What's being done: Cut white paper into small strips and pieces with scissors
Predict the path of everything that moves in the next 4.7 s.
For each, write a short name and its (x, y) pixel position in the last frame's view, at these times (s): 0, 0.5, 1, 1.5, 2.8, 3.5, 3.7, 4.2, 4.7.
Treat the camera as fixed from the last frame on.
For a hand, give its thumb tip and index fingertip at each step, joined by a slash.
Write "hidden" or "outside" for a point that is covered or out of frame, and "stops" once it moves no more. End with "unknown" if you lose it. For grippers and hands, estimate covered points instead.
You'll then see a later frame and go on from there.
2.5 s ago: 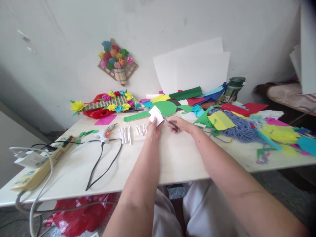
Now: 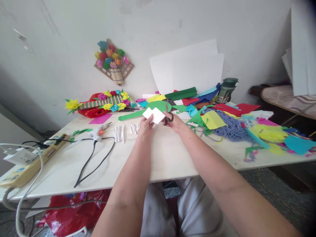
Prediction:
black-handled scissors: (167, 115) (169, 113) (167, 114) (165, 114) (164, 121) stops
small white paper piece: (154, 115) (154, 116) (154, 115) (153, 116) (145, 114) stops
left hand: (153, 115)/(150, 111) (156, 117)/(155, 114) (159, 119)/(157, 115) (158, 117)/(155, 114) (148, 114)/(146, 112) stops
right hand: (163, 113)/(163, 115) (161, 118)/(164, 112) (161, 118)/(163, 112) (159, 121)/(161, 113) (158, 123)/(162, 125) (157, 124)/(162, 126) stops

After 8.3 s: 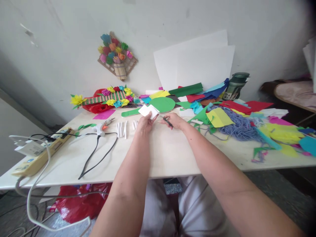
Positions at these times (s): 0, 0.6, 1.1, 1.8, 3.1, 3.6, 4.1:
right hand: (159, 122)/(163, 122) (160, 122)/(163, 122) (160, 122)/(161, 116) (160, 122)/(163, 109) (158, 122)/(163, 110) (157, 122)/(164, 110) (159, 120)/(166, 110)

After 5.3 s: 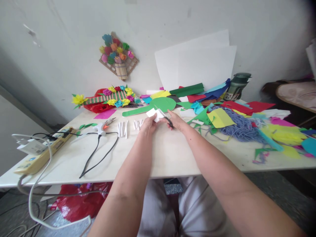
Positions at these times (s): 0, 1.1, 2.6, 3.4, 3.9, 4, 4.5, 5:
black-handled scissors: (166, 118) (165, 119) (166, 120) (174, 112) (167, 114) (167, 116) (168, 117) (172, 112)
small white paper piece: (155, 114) (158, 118) (158, 118) (148, 113) (152, 113) stops
left hand: (156, 114)/(156, 112) (156, 117)/(154, 114) (157, 119)/(156, 114) (149, 113)/(148, 111) (152, 112)/(154, 110) stops
right hand: (160, 118)/(168, 110) (159, 121)/(165, 114) (158, 121)/(162, 118) (167, 112)/(170, 111) (167, 120)/(167, 115) (168, 122)/(166, 117) (167, 121)/(166, 116) (169, 116)/(169, 114)

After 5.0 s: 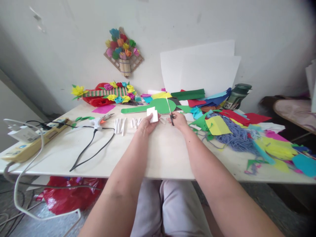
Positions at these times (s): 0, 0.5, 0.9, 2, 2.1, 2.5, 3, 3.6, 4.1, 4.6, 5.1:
black-handled scissors: (171, 115) (168, 117) (164, 119) (161, 121) stops
small white paper piece: (153, 115) (146, 111) stops
left hand: (153, 114)/(154, 112) (149, 112)/(150, 109) (149, 112)/(148, 109) (149, 112)/(148, 109) (149, 112)/(148, 110) (149, 112)/(148, 109) (149, 112)/(148, 108) (149, 112)/(149, 111) (152, 113)/(152, 112) stops
right hand: (167, 118)/(168, 116) (163, 118)/(165, 119) (159, 121)/(163, 123) (156, 124)/(160, 124) stops

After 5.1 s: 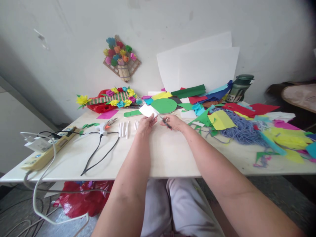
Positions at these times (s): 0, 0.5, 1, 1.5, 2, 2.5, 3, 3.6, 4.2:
right hand: (159, 124)/(162, 123) (159, 124)/(162, 123) (158, 124)/(162, 123) (158, 125)/(162, 123) (160, 124)/(162, 122) (160, 125)/(160, 118) (158, 125)/(159, 115) (159, 123)/(162, 115) (159, 124)/(161, 113)

